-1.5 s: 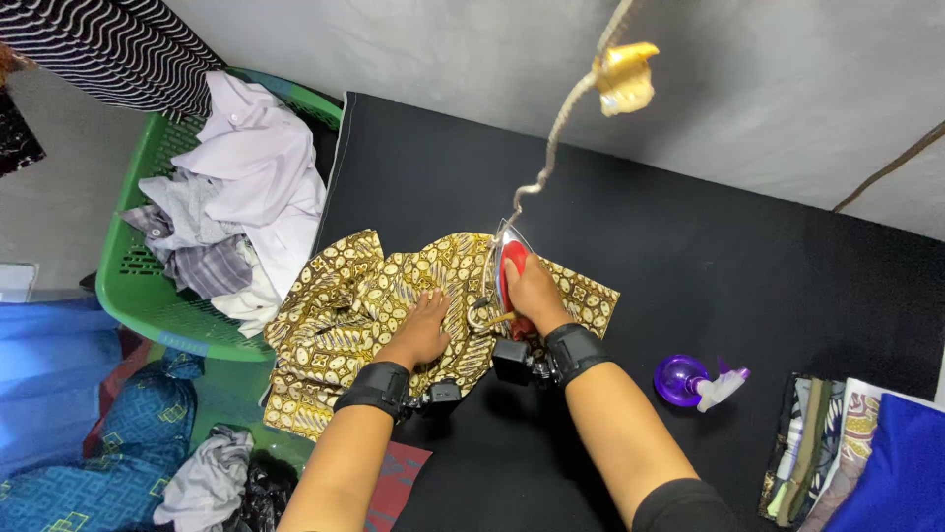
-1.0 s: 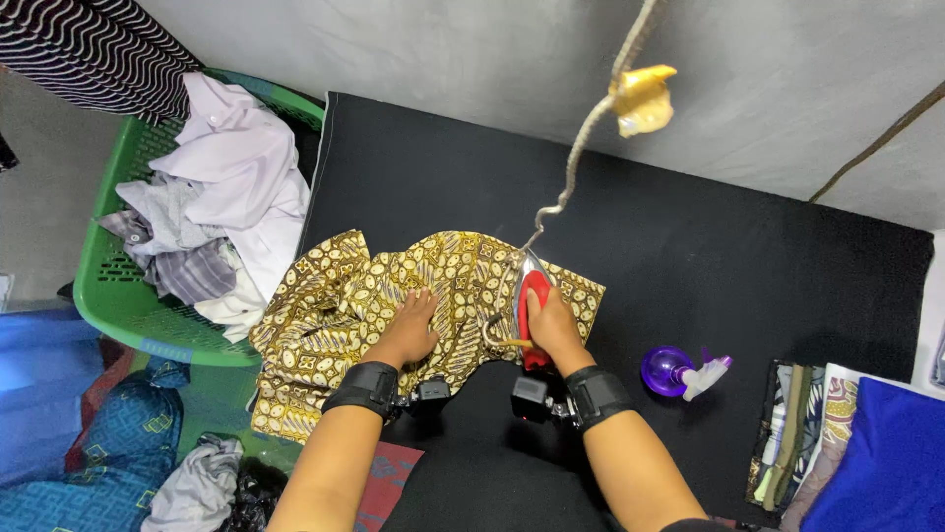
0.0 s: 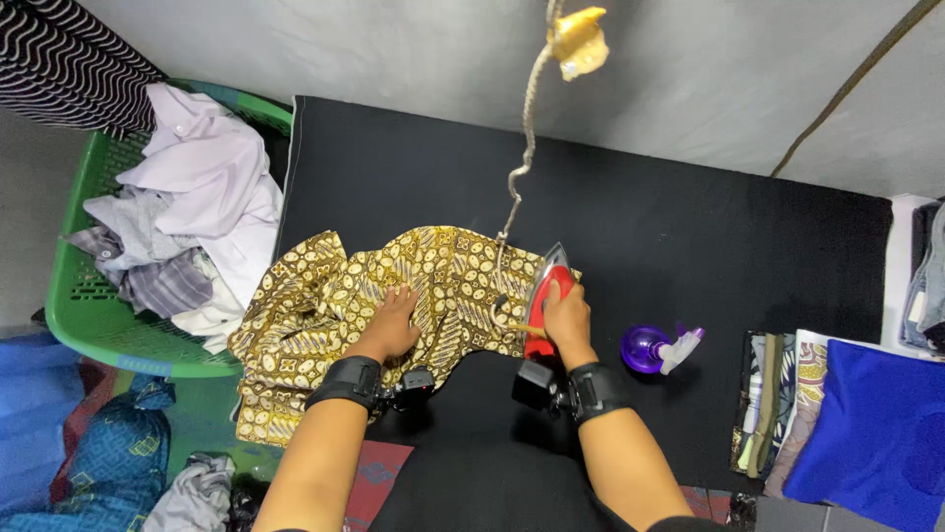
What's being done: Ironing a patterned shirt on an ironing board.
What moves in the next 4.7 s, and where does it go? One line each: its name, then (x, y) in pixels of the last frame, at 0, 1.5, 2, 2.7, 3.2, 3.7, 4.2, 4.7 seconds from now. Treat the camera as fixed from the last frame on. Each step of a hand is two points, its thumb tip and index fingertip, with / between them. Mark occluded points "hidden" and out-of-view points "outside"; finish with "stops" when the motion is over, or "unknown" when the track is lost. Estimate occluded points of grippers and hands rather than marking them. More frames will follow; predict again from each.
red clothes iron: (549, 300) (516, 292) (490, 269) (504, 273) (499, 274) (520, 294) (508, 293) (498, 313)
left hand: (415, 328)/(414, 289) (411, 329)/(414, 288) (412, 328)/(414, 288) (412, 330)/(415, 288) (433, 336)/(421, 311) (444, 386)/(426, 337) (414, 371)/(415, 338) (407, 356)/(411, 340)
right hand: (552, 283)/(568, 289) (502, 286)/(515, 272) (483, 264)/(500, 253) (489, 269)/(505, 258) (484, 273)/(497, 260) (509, 304)/(510, 284) (500, 305)/(502, 292) (494, 330)/(502, 317)

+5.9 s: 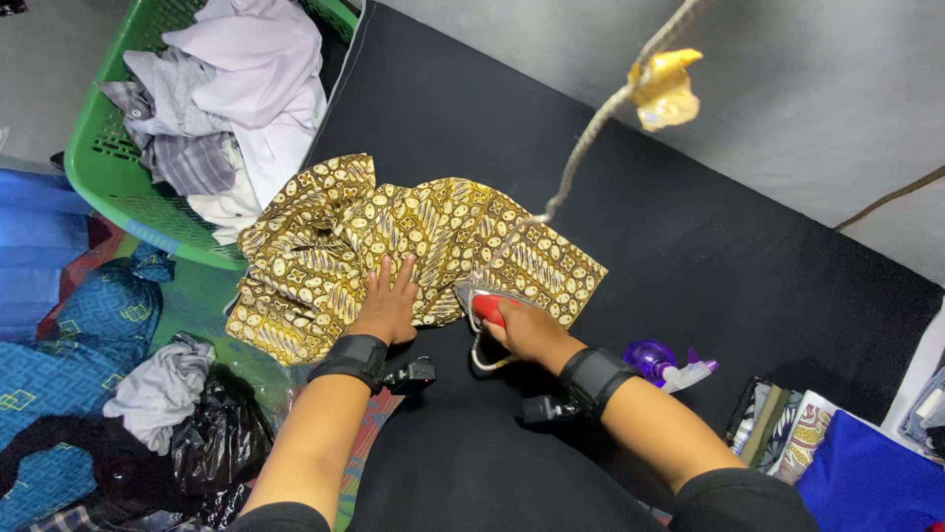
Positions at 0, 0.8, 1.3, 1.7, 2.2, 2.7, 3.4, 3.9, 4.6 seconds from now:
red clothes iron: (499, 313) (490, 282) (505, 283) (515, 277) (500, 255) (502, 248) (511, 247) (514, 245) (507, 252)
left hand: (402, 326)/(411, 287) (419, 345)/(410, 289) (425, 345)/(408, 287) stops
right hand: (489, 327)/(503, 316) (484, 278)/(499, 270) (496, 278)/(506, 267) (509, 271)/(525, 260) (496, 248)/(507, 237) (498, 240)/(517, 237) (504, 235)/(524, 230) (508, 235)/(526, 231) (500, 240)/(522, 239)

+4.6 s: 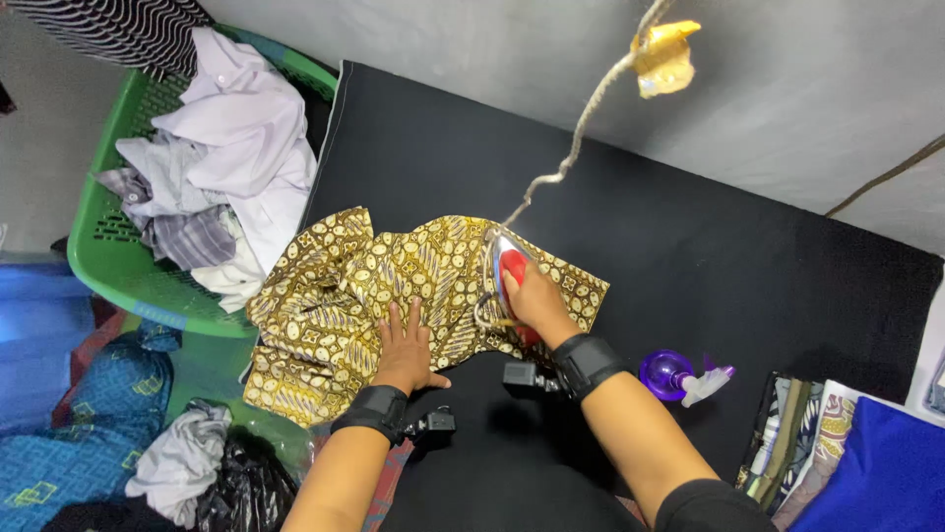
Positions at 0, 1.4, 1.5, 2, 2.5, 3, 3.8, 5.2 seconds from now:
red clothes iron: (512, 282) (590, 330) (592, 324) (590, 337) (597, 302) (544, 287) (510, 267) (515, 288)
left hand: (447, 385)/(421, 329) (449, 350)/(436, 318) (468, 329)/(458, 308) (502, 315)/(512, 242) (487, 327)/(480, 254) (449, 358)/(428, 287) (452, 363)/(427, 291) (445, 355)/(418, 287)
right hand: (505, 271)/(525, 268) (593, 313)/(607, 322) (595, 310)/(609, 320) (589, 324)/(601, 331) (599, 292)/(609, 299) (540, 280)/(553, 272) (505, 262)/(518, 255) (506, 296)/(512, 286)

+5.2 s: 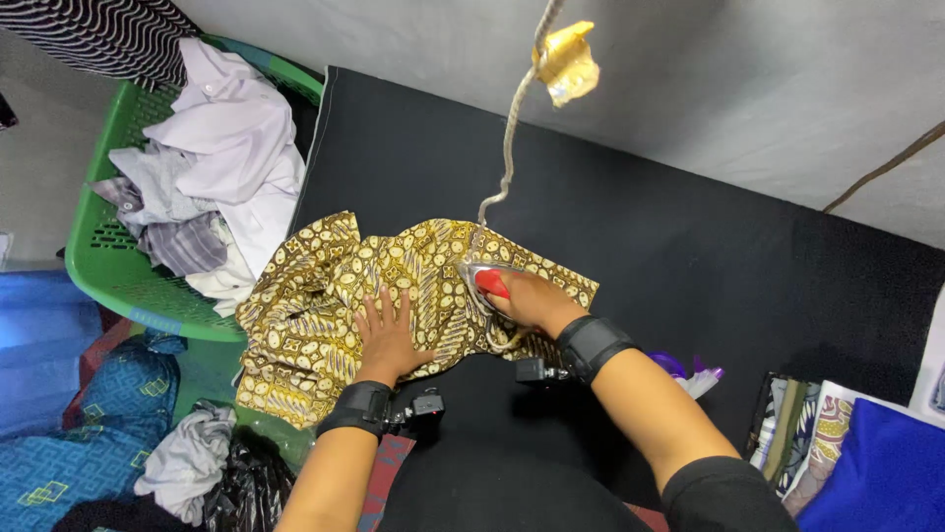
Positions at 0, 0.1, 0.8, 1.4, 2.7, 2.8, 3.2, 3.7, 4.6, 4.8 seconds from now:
red clothes iron: (499, 288) (511, 299) (501, 314) (503, 342) (504, 301) (504, 299) (483, 273) (572, 304) (692, 188) (681, 194)
left hand: (434, 357)/(404, 290) (432, 358)/(403, 291) (423, 360)/(408, 293) (423, 361)/(408, 293) (418, 360)/(408, 292) (419, 361)/(409, 293) (417, 361)/(408, 293) (417, 358)/(407, 291) (435, 248)/(427, 214) (432, 246)/(426, 210)
right hand: (490, 298)/(497, 286) (501, 309)/(505, 293) (492, 324)/(501, 310) (507, 360)/(503, 342) (498, 294)/(516, 283) (498, 292)/(517, 282) (478, 266)/(500, 262) (565, 289)/(584, 293) (630, 218)/(655, 206) (617, 229)/(636, 219)

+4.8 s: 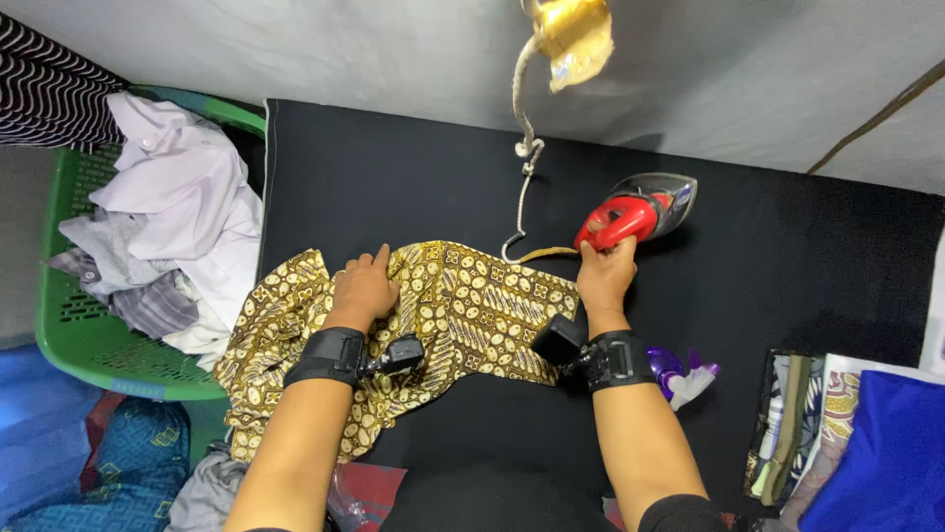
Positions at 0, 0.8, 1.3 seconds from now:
red clothes iron: (635, 213) (601, 255) (601, 255)
yellow-brown batik shirt: (382, 334) (366, 357) (368, 359)
left hand: (393, 282)/(382, 244) (387, 384)/(389, 359) (427, 409)/(422, 402)
right hand: (584, 241)/(603, 228) (565, 293)/(584, 274) (531, 324)/(524, 308)

